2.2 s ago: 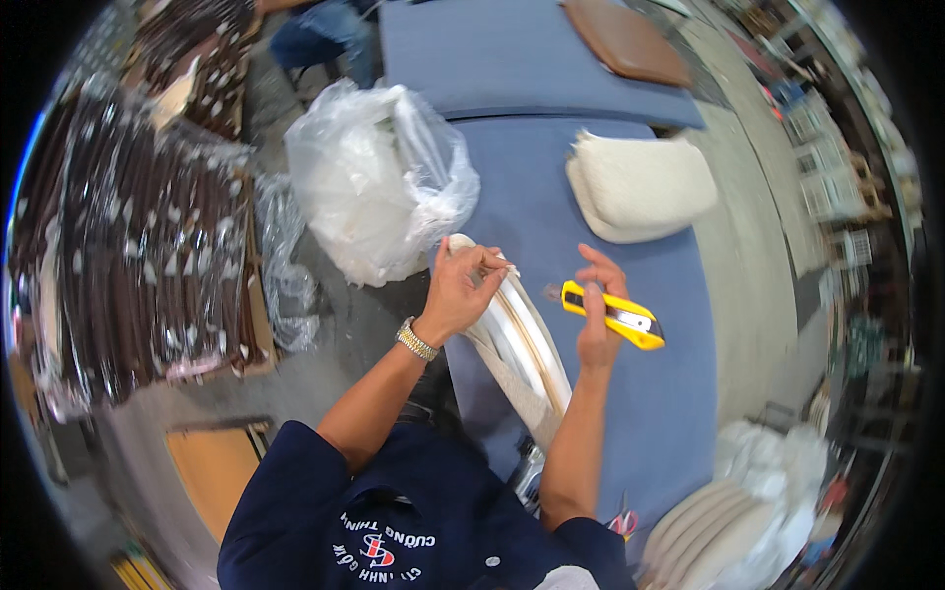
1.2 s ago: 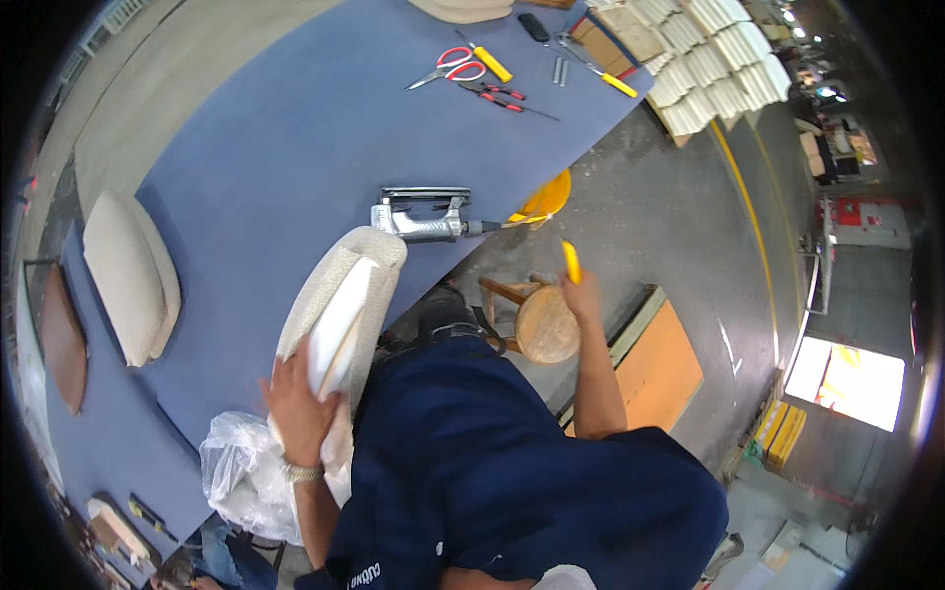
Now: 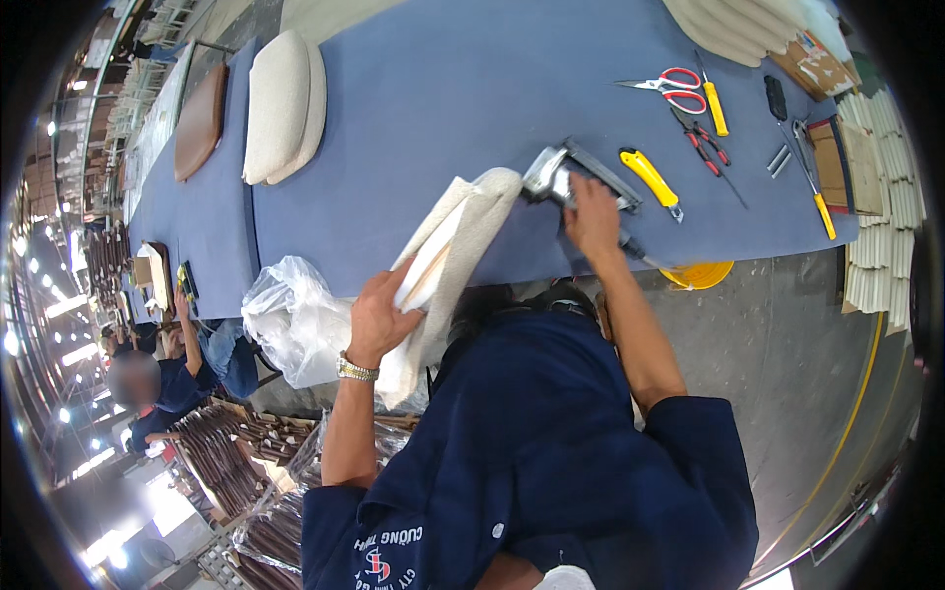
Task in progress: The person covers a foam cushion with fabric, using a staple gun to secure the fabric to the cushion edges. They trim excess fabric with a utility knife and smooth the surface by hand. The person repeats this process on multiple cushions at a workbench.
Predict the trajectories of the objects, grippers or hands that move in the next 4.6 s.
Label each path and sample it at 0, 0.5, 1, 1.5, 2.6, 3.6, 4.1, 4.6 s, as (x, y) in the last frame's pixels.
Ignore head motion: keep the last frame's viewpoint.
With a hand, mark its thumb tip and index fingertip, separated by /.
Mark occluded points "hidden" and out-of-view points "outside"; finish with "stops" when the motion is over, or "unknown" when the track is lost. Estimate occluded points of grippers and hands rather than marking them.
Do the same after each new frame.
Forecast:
beige fabric-covered foam cushion: (439, 268) (450, 265) (435, 267) (442, 258) (450, 244) (447, 246) (449, 241) (455, 233)
silver pneumatic staple gun: (579, 183) (588, 176) (588, 176) (588, 176) (588, 176) (537, 272) (531, 274) (527, 274)
left hand: (418, 310)/(415, 257) (430, 317)/(421, 254) (476, 249)/(476, 170) (481, 242)/(503, 192) (475, 248)/(507, 200) (481, 243)/(509, 195) stops
right hand: (567, 210)/(572, 178) (514, 238)/(507, 222) (506, 213)/(523, 200) (511, 226)/(518, 219) (525, 218)/(546, 214) (521, 283)/(537, 256) (514, 283)/(534, 249) (521, 290)/(538, 246)

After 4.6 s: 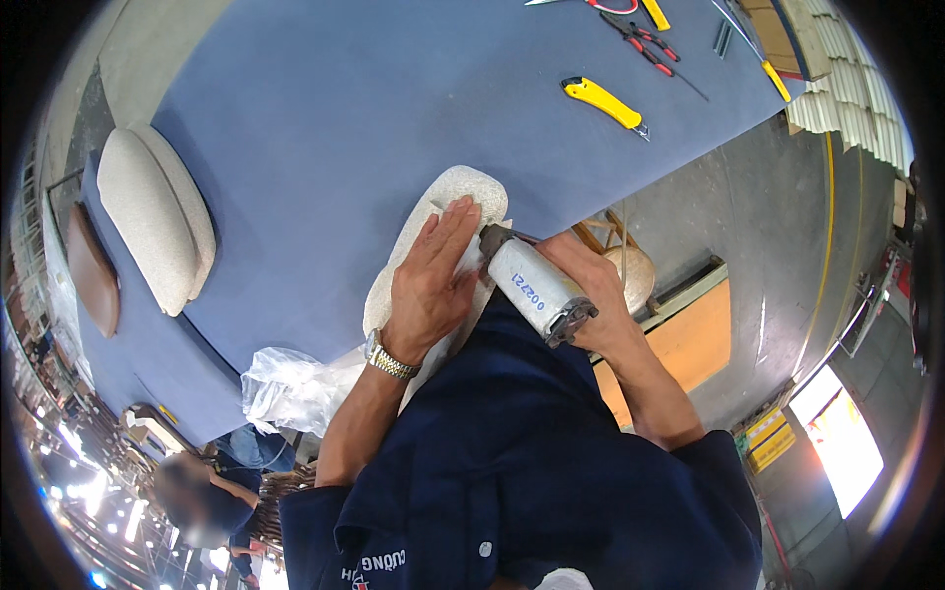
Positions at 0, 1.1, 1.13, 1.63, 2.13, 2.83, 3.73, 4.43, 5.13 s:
beige fabric-covered foam cushion: (433, 276) (436, 296) (438, 295) (445, 295) (458, 298) (398, 260) (421, 234) (456, 216) (392, 224)
silver pneumatic staple gun: (534, 286) (580, 216) (582, 202) (564, 146) stops
left hand: (468, 271)/(478, 204) (472, 260)/(461, 200) (473, 260)/(455, 198) (506, 271)/(462, 210) (334, 316)/(315, 301) (396, 362)/(358, 379) (424, 346)/(379, 344) (412, 355)/(374, 335) (373, 341)/(322, 313)
right hand: (534, 304)/(534, 253) (567, 239)/(586, 199) (568, 226)/(589, 186) (528, 217)/(523, 217) (548, 248)/(544, 244) (472, 164)/(472, 142) (476, 209)/(456, 205) (496, 178)/(488, 177) (448, 222)/(453, 223)

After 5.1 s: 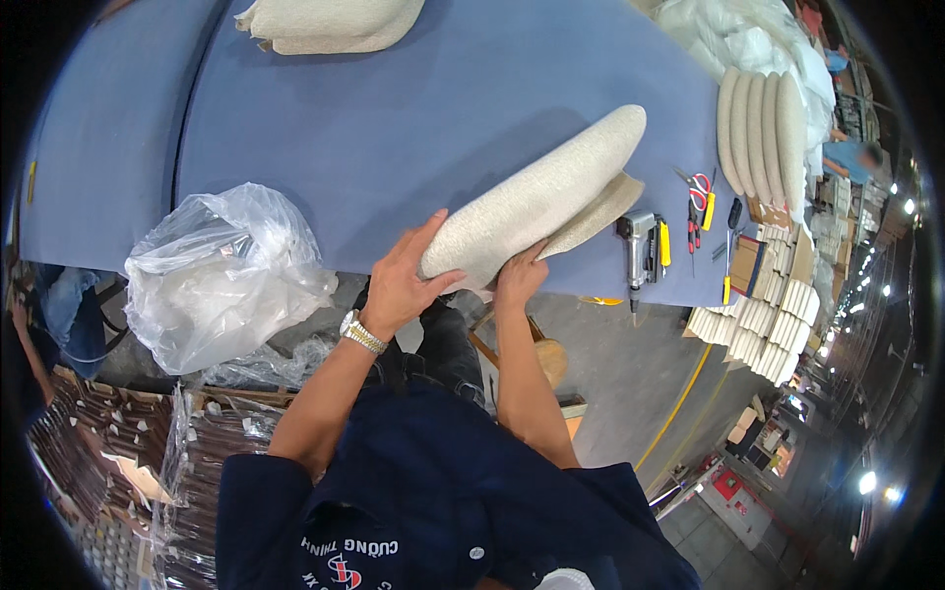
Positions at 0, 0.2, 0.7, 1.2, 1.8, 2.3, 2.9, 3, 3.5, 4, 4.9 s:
beige fabric-covered foam cushion: (537, 202) (534, 188) (501, 181) (496, 192) (493, 203) (491, 202) (489, 193) (484, 202) (480, 242) (519, 237) (515, 228)
left hand: (464, 276)/(441, 209) (489, 230)/(456, 165) (474, 202)/(494, 174) (448, 270)/(449, 217) (451, 265)/(458, 220) (455, 268)/(463, 224) (425, 273)/(448, 240) (410, 304)/(415, 262) (409, 232)/(409, 182) (515, 190)/(524, 147) (508, 181)/(519, 141)
right hand: (539, 235)/(519, 239) (531, 233)/(518, 243) (526, 219)/(521, 216) (476, 265)/(465, 281) (472, 264)/(466, 284) (467, 258)/(469, 271) (451, 274)/(441, 287) (417, 310)/(412, 321) (539, 264)/(540, 271) (564, 264)/(563, 266) (541, 256)/(535, 261)

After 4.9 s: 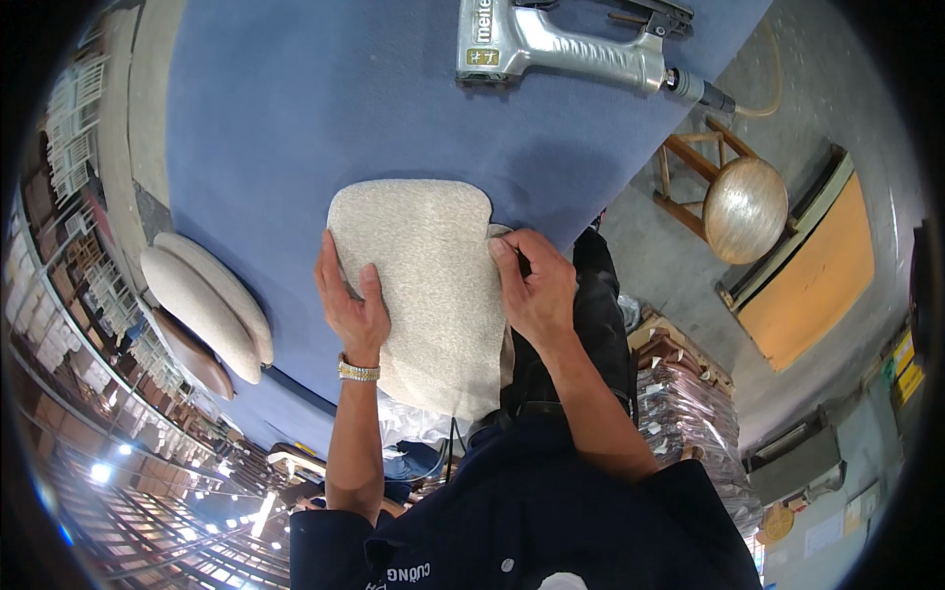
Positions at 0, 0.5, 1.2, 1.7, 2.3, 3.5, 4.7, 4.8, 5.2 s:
beige fabric-covered foam cushion: (422, 288) (415, 338) (375, 384) (370, 372) (366, 377) (388, 376) (357, 351) (343, 339) (339, 370)
left hand: (370, 265)/(328, 234) (365, 268)/(366, 233) (382, 325)/(365, 249) (367, 316)/(359, 240) (371, 323)/(356, 245) (389, 317)/(362, 242) (295, 271)/(318, 228) (277, 276)/(302, 243) (333, 360)/(259, 288)
right hand: (496, 243)/(503, 248) (441, 345)/(451, 352) (390, 320)/(408, 337) (398, 313)/(421, 306) (417, 302)/(432, 309) (419, 270)/(447, 261) (381, 372)/(355, 340) (368, 414)/(338, 386) unknown

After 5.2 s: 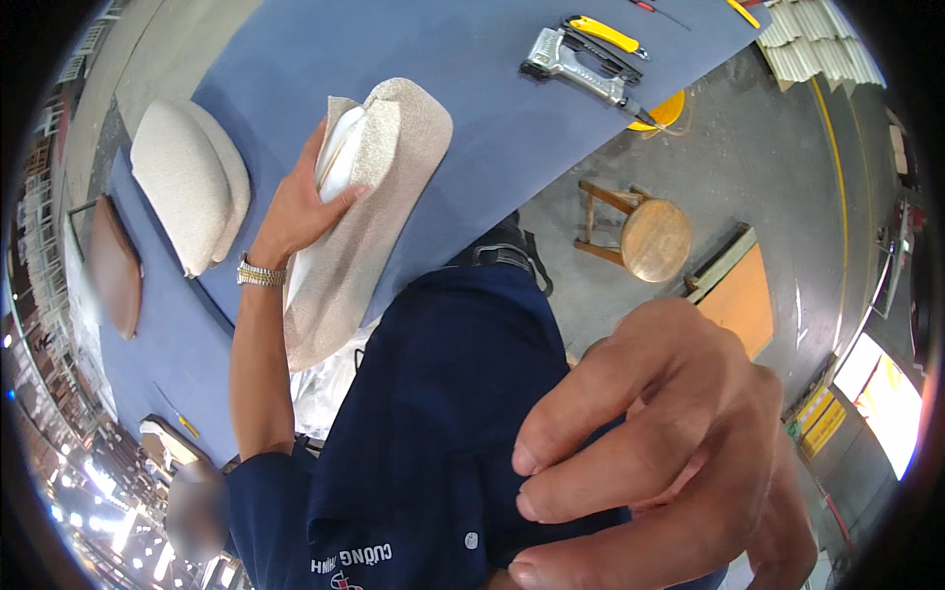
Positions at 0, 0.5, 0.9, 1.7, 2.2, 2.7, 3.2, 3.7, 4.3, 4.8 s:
beige fabric-covered foam cushion: (354, 211) (287, 133) (330, 97) (394, 140) (386, 137) (410, 125) (399, 107) (420, 119) (385, 136) (411, 115)
yellow utility knife: (605, 34) (605, 34) hidden hidden hidden hidden hidden (596, 29) outside (316, 102)
left hand: (367, 186)/(324, 120) (265, 93)/(151, 101) (285, 160)/(236, 188) (366, 242)/(370, 239) (370, 245)/(381, 245) (409, 247)/(400, 249) (396, 266)/(390, 262) (386, 257)/(403, 260) (374, 255)/(381, 236) (421, 200)/(426, 226)
right hand: (572, 576)/outside (362, 178)/(344, 74) (410, 59)/(360, 42) (411, 144)/(353, 154) (377, 228)/(360, 222) (396, 238)/(381, 220) (386, 225)/(369, 215) (629, 48)/(624, 32) outside (407, 27)/(391, 30)

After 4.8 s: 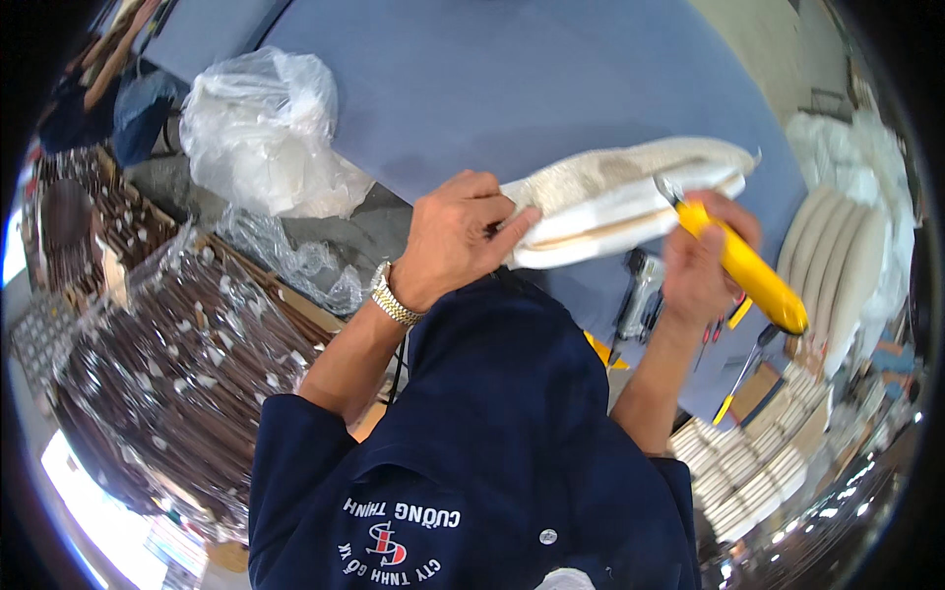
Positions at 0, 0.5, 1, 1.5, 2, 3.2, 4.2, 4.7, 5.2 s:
beige fabric-covered foam cushion: (620, 202) (611, 189) (608, 202) (603, 197) (595, 197) (592, 212) (587, 217) (602, 208) (604, 205)
yellow utility knife: (737, 261) (613, 170) (672, 250) (555, 289) (553, 275) (552, 292) (572, 287) (575, 267) (569, 273)
left hand: (533, 216)/(502, 223) (470, 213)/(514, 159) (484, 238)/(484, 225) (485, 228)/(480, 218) (487, 227)/(483, 219) (487, 240)/(482, 232) (458, 236)/(457, 228) (500, 233)/(519, 188) (457, 238)/(497, 180)
right hand: (721, 231)/(710, 200) (592, 128)/(615, 115) (693, 228)/(664, 190) (556, 251)/(551, 261) (557, 241)/(543, 248) (556, 259)/(546, 263) (577, 255)/(562, 255) (588, 238)/(571, 239) (548, 253)/(541, 257)

